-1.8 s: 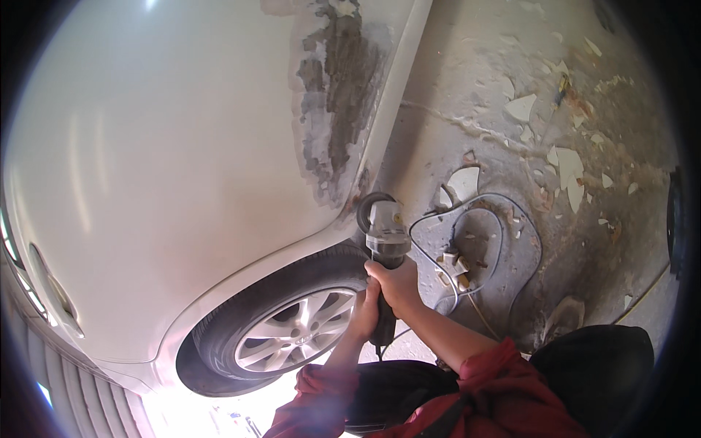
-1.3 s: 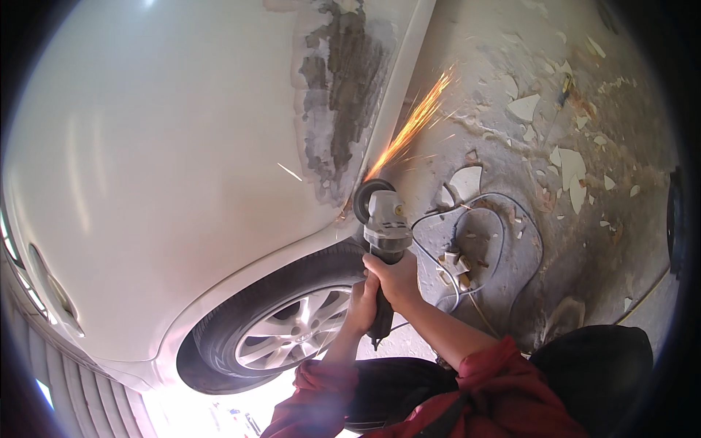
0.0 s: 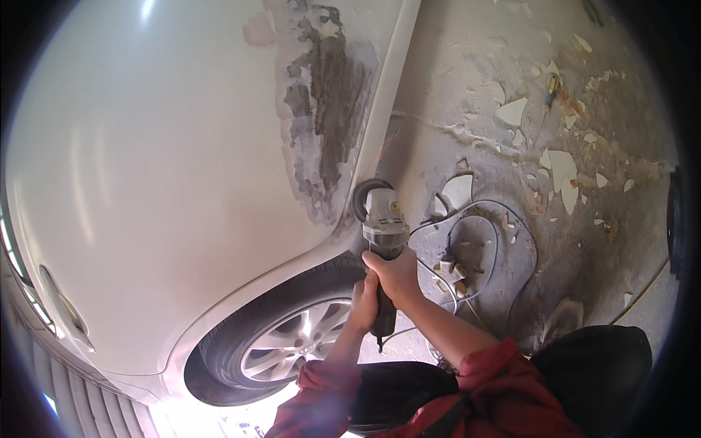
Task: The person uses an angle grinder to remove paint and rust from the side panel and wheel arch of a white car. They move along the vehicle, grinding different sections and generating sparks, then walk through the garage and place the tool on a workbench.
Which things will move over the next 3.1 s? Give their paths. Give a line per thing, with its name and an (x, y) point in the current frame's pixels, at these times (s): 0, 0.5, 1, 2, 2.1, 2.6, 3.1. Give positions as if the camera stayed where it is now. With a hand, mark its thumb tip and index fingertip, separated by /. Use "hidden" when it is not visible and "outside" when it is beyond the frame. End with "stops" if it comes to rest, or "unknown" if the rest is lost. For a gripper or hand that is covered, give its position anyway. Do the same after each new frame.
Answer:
grey angle grinder: (386, 242) (385, 245) (383, 258) (380, 260) (382, 261) (383, 247) (393, 240)
left hand: (368, 266)/(388, 279) (367, 272)/(387, 278) (365, 286)/(384, 294) (362, 286)/(381, 291) (363, 285)/(381, 291) (369, 271)/(385, 281) (375, 261)/(393, 281)
right hand: (369, 255)/(373, 255) (369, 261)/(374, 261) (364, 273)/(371, 272) (361, 276)/(367, 273) (362, 275)/(368, 273) (366, 262)/(370, 260) (372, 250)/(376, 250)

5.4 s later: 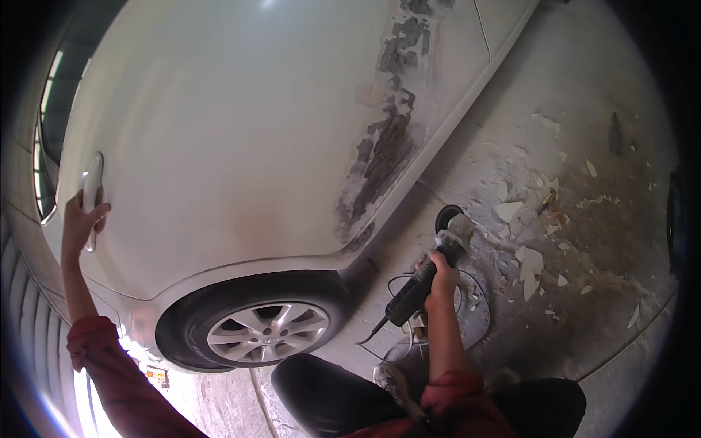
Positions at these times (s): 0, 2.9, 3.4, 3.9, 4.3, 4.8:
grey angle grinder: (432, 269) (570, 206) (567, 212) (575, 208) (584, 277) (577, 322)
white car door: (257, 104) hidden hidden (337, 185) (438, 141) (438, 141)
right hand: (432, 252)/(432, 254) (561, 202)/(559, 205) (560, 211)/(556, 212) (568, 207)/(564, 207) (583, 279)/(574, 287) (576, 338)/(570, 340)

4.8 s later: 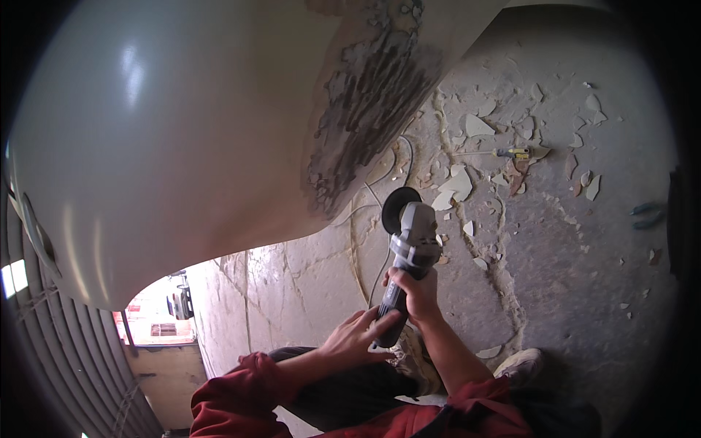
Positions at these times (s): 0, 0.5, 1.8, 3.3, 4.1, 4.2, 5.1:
grey angle grinder: (410, 264) (357, 278) (363, 266) (367, 266) (356, 277) (357, 276) (373, 250)
left hand: (394, 356)/(398, 309) (342, 299)/(353, 304) (355, 289)/(361, 286) (359, 293)/(366, 289) (352, 299)/(359, 296) (355, 298)/(360, 296) (365, 281)/(367, 281)
right hand: (392, 272)/(392, 269) (339, 291)/(341, 284) (346, 279)/(349, 268) (347, 285)/(349, 274) (340, 293)/(342, 285) (342, 292)/(345, 280) (355, 268)/(358, 258)

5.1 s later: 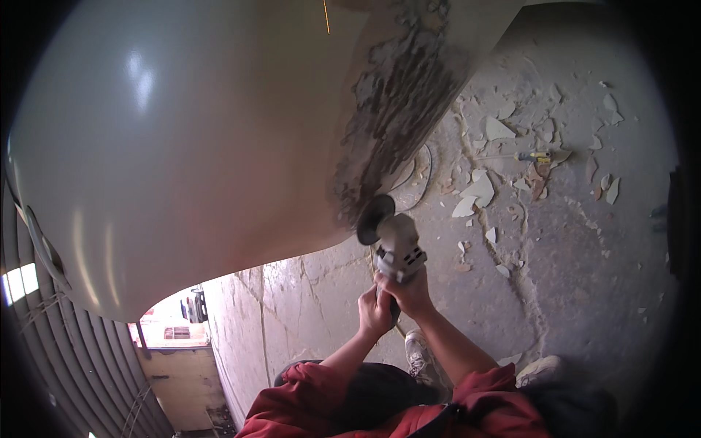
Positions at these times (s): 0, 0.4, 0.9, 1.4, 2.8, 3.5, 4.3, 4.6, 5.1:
grey angle grinder: (396, 260) (395, 263) (398, 250) (400, 251) (405, 242) (411, 234) (417, 222) (415, 224) (419, 211)
left hand: (387, 291)/(389, 291) (391, 291)/(396, 286) (390, 276)/(390, 277) (393, 275)/(395, 276) (402, 267)/(406, 265) (404, 258)/(409, 262) (408, 259)/(405, 261) (406, 257)/(401, 262) (408, 245)/(408, 251)
right hand: (379, 279)/(381, 268) (378, 280)/(381, 270) (382, 271)/(383, 255) (386, 266)/(387, 250) (392, 257)/(393, 242) (399, 246)/(400, 230) (403, 243)/(403, 227) (403, 245)/(402, 230) (409, 231)/(408, 216)

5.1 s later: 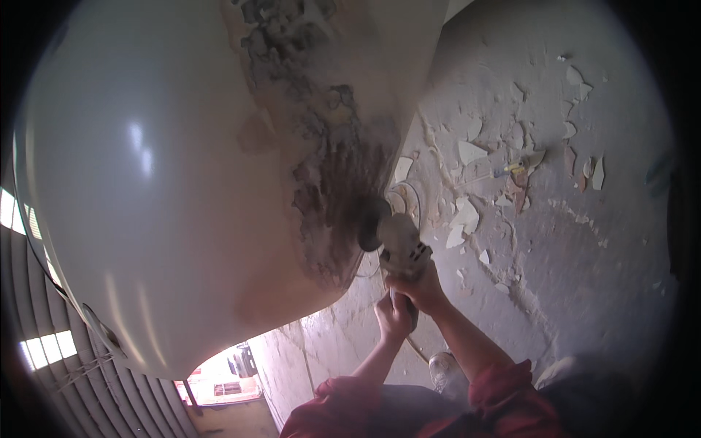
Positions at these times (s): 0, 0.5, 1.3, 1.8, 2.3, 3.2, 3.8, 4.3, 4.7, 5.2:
grey angle grinder: (402, 258) (403, 253) (409, 225) (410, 234) (416, 207) (417, 216) (414, 218) (410, 245) (410, 251) (408, 243)
left hand: (398, 289)/(404, 292) (396, 282)/(405, 286) (402, 263)/(411, 270) (400, 257)/(411, 265) (406, 245)/(414, 257) (408, 237)/(418, 247) (406, 262)/(412, 265) (407, 266)/(411, 274) (408, 271)/(409, 276) (406, 276)/(411, 281)
right hand: (389, 281)/(390, 267) (390, 270)/(394, 263) (397, 247)/(400, 248) (400, 239)/(404, 238) (406, 231)/(406, 222) (406, 224)/(406, 217) (399, 250)/(399, 237) (399, 256)/(399, 248) (399, 262)/(398, 249) (395, 268)/(398, 258)

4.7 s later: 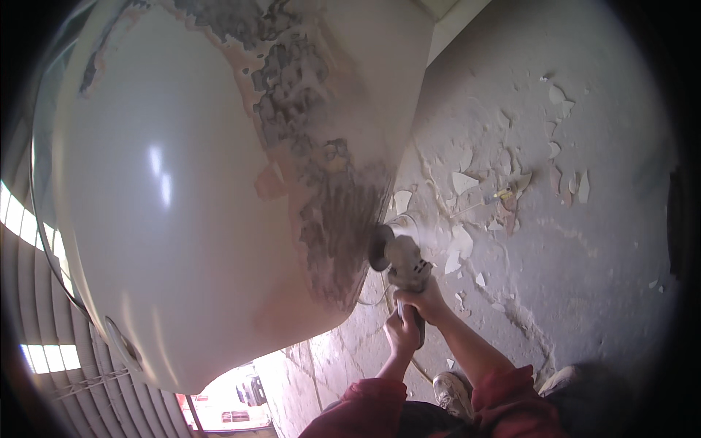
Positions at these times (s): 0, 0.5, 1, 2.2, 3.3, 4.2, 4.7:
grey angle grinder: (407, 277) (406, 270) (411, 272) (405, 294) (402, 300) (390, 322) (398, 300)
left hand: (406, 295)/(409, 300) (405, 299)/(411, 304) (406, 302)/(414, 307) (406, 311)/(416, 315) (404, 331)/(412, 331) (396, 334)/(404, 327) (401, 333)/(412, 331)
right hand: (397, 287)/(396, 276) (393, 293)/(396, 284) (398, 291)/(400, 284) (396, 303)/(399, 293) (391, 324)/(395, 313) (382, 334)/(389, 323) (385, 328)/(392, 315)

